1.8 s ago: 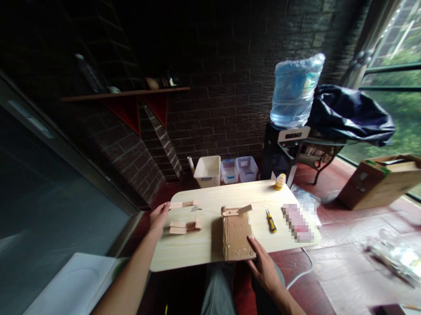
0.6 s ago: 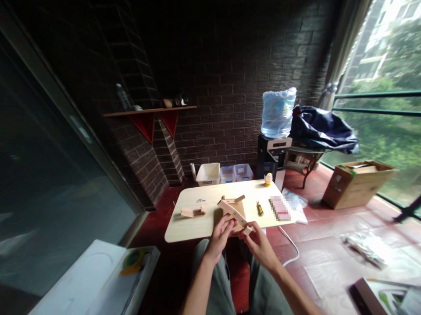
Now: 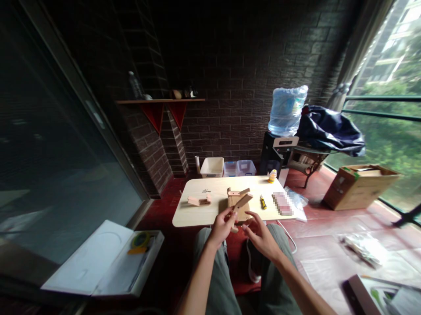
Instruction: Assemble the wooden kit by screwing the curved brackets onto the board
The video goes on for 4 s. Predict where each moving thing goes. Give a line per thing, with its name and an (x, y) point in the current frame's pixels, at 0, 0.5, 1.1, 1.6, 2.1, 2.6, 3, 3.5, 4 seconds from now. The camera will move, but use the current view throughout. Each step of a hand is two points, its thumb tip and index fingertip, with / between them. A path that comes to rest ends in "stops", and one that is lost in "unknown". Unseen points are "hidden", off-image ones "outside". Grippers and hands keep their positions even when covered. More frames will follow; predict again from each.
curved wooden bracket: (239, 206) (246, 202) (243, 205) (240, 213) (240, 210) (243, 192) (239, 189) (240, 186) (241, 185)
curved wooden bracket: (237, 192) (237, 192) (237, 192) (237, 192) (237, 192) (237, 192) (245, 184) (253, 181) (252, 181)
left hand: (239, 214)/(239, 209) (239, 204)/(239, 199) (235, 204)/(234, 202) (226, 209)/(226, 207) (230, 208)/(228, 204) (236, 190)/(235, 189) (236, 188)/(231, 182) (234, 180)/(234, 180) (235, 181)/(233, 181)
right hand: (244, 228)/(244, 214) (253, 201)/(250, 203) (251, 203)/(249, 200) (244, 212)/(242, 209) (247, 208)/(244, 206) (248, 187)/(247, 189) (252, 174)/(250, 177) (257, 172)/(254, 174) (255, 172)/(253, 175)

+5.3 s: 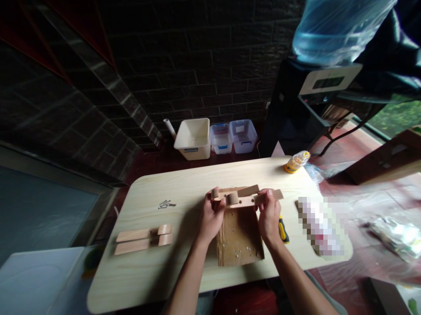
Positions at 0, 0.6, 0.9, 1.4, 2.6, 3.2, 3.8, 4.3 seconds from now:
curved wooden bracket: (252, 199) (254, 197) (256, 197) (259, 192) (240, 207) (238, 206) (224, 196) (238, 202)
left hand: (226, 200)/(220, 190) (227, 196)/(220, 187) (215, 197)/(210, 190) (209, 195)/(211, 190) (220, 208)/(218, 202) (222, 207)/(219, 202) (210, 198)/(209, 196) (220, 202)/(218, 198)
right hand: (271, 192)/(259, 196) (273, 189)/(261, 192) (275, 189)/(263, 193) (281, 188)/(269, 189) (254, 196)/(256, 198) (260, 194)/(255, 197) (274, 190)/(263, 188) (267, 190)/(261, 190)

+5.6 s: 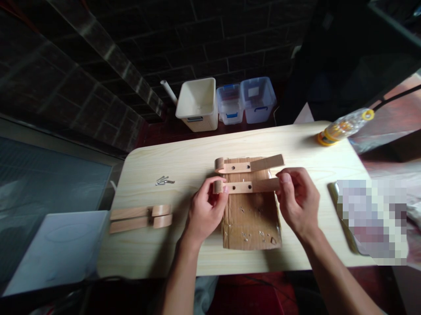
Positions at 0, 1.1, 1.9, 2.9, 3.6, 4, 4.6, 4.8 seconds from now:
left hand: (226, 189)/(224, 184) (227, 189)/(224, 184) (228, 188)/(225, 184) (227, 189)/(225, 184) (227, 189)/(224, 183) (231, 196)/(221, 180) (194, 183)/(198, 182) (193, 184)/(194, 175)
right hand: (282, 177)/(278, 180) (284, 175)/(277, 180) (285, 175)/(276, 179) (292, 174)/(278, 177) (294, 174)/(279, 177) (307, 172)/(286, 174) (327, 168)/(303, 171) (330, 172)/(306, 172)

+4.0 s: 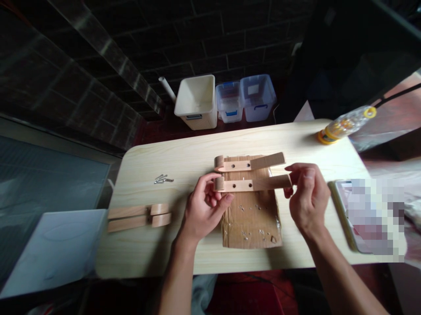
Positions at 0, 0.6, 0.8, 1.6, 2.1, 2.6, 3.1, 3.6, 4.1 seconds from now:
left hand: (231, 195)/(221, 178) (193, 182)/(197, 180) (193, 182)/(194, 173) (186, 170)/(193, 174) (19, 149)/(58, 146) (120, 132)/(124, 133) (149, 192)/(149, 181) (155, 185)/(157, 178) (154, 185)/(156, 183)
right hand: (309, 170)/(287, 172) (330, 166)/(304, 168) (333, 170)/(307, 170) (365, 153)/(330, 156) (370, 151)/(332, 153) (371, 158)/(326, 157) (360, 160)/(322, 159) (359, 156)/(321, 157) (352, 154)/(316, 157)

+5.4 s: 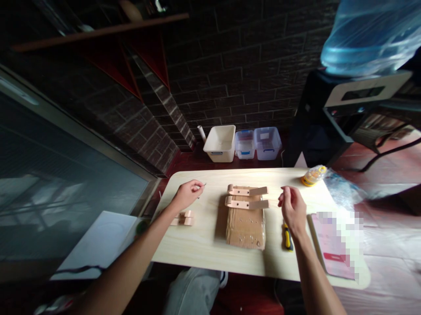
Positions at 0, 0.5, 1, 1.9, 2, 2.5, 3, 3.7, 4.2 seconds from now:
yellow and black screwdriver: (287, 235) (287, 235) (287, 225) (273, 229) (274, 229) (279, 227) (297, 215) (278, 226) (280, 223)
small metal screw: (203, 186) (235, 193) (233, 205) (255, 219) (257, 219) (259, 220) (258, 215) stops
left hand: (204, 188)/(203, 188) (235, 201)/(233, 194) (232, 210)/(234, 206) (254, 224)/(255, 223) (255, 225)/(256, 224) (256, 225)/(257, 225) (256, 222)/(257, 220) (255, 222)/(256, 218) (252, 216)/(254, 214)
right hand: (287, 190)/(282, 190) (278, 216)/(283, 221) (283, 225)/(288, 229) (258, 224)/(260, 224) (258, 223)/(259, 221) (261, 221)/(260, 221) (282, 209)/(283, 203) (261, 220)/(260, 217) (263, 217)/(263, 219)

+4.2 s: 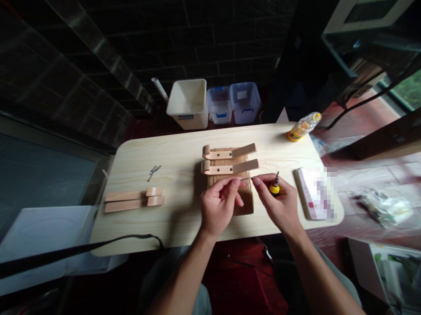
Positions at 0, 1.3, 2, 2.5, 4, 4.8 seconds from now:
yellow and black screwdriver: (275, 186) (267, 187) (265, 191) (268, 188) (267, 194) (265, 197)
small metal screw: (246, 179) (248, 185) (246, 186) stops
left hand: (239, 182)/(241, 180) (244, 188)/(244, 182) (241, 188)/(240, 182) (241, 191)/(243, 184) (238, 189)/(239, 183) (240, 193)/(244, 185)
right hand: (255, 182)/(255, 184) (254, 182)/(253, 185) (251, 190)/(248, 189) (253, 185)/(253, 191) (247, 192)/(247, 191) (247, 193)/(246, 192)

